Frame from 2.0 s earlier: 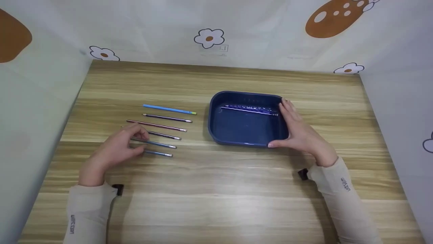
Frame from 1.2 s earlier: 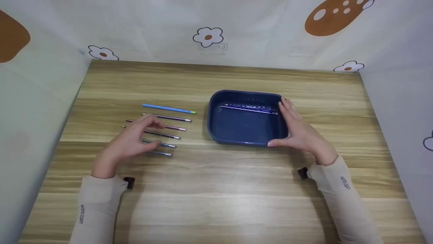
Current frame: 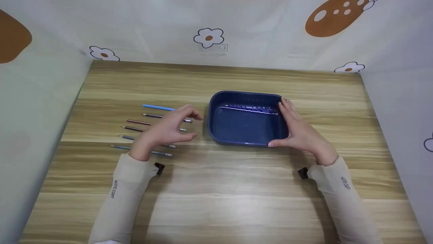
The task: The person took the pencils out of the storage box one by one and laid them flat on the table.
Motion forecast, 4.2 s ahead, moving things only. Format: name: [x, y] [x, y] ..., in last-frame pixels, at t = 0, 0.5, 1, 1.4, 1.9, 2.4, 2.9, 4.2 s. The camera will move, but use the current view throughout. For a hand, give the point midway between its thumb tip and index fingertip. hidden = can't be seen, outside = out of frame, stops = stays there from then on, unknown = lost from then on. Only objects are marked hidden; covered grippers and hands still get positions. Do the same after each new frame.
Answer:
dark purple striped pencil with eraser: [249, 110] [249, 110] [249, 110] [249, 110] [249, 110] [249, 110] [249, 111] [251, 120]
left hand: [196, 129] [214, 125] [225, 121] [232, 119] [239, 117] [241, 118] [238, 117] [236, 123]

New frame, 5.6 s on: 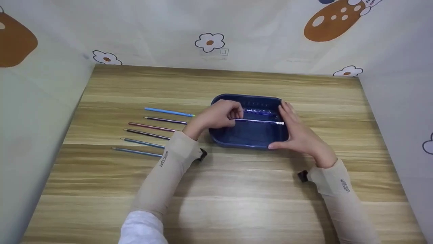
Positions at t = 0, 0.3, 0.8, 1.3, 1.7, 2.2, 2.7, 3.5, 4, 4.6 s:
dark purple striped pencil with eraser: [253, 121] [247, 120] [228, 114] [200, 101] [186, 101] [180, 103] [178, 106] stops
left hand: [233, 122] [226, 121] [205, 115] [178, 103] [168, 102] [164, 103] [163, 105] [176, 101] [196, 99] [226, 111]

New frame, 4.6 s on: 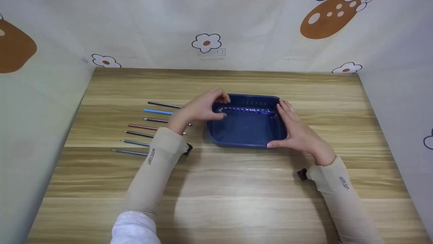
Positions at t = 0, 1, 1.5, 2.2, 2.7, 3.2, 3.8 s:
purple pencil with dotted grooves: [246, 110] [246, 110] [248, 126] [248, 114] [231, 101] [205, 89] [181, 89]
left hand: [224, 111] [240, 118] [236, 123] [232, 113] [213, 101] [188, 92] [169, 92]

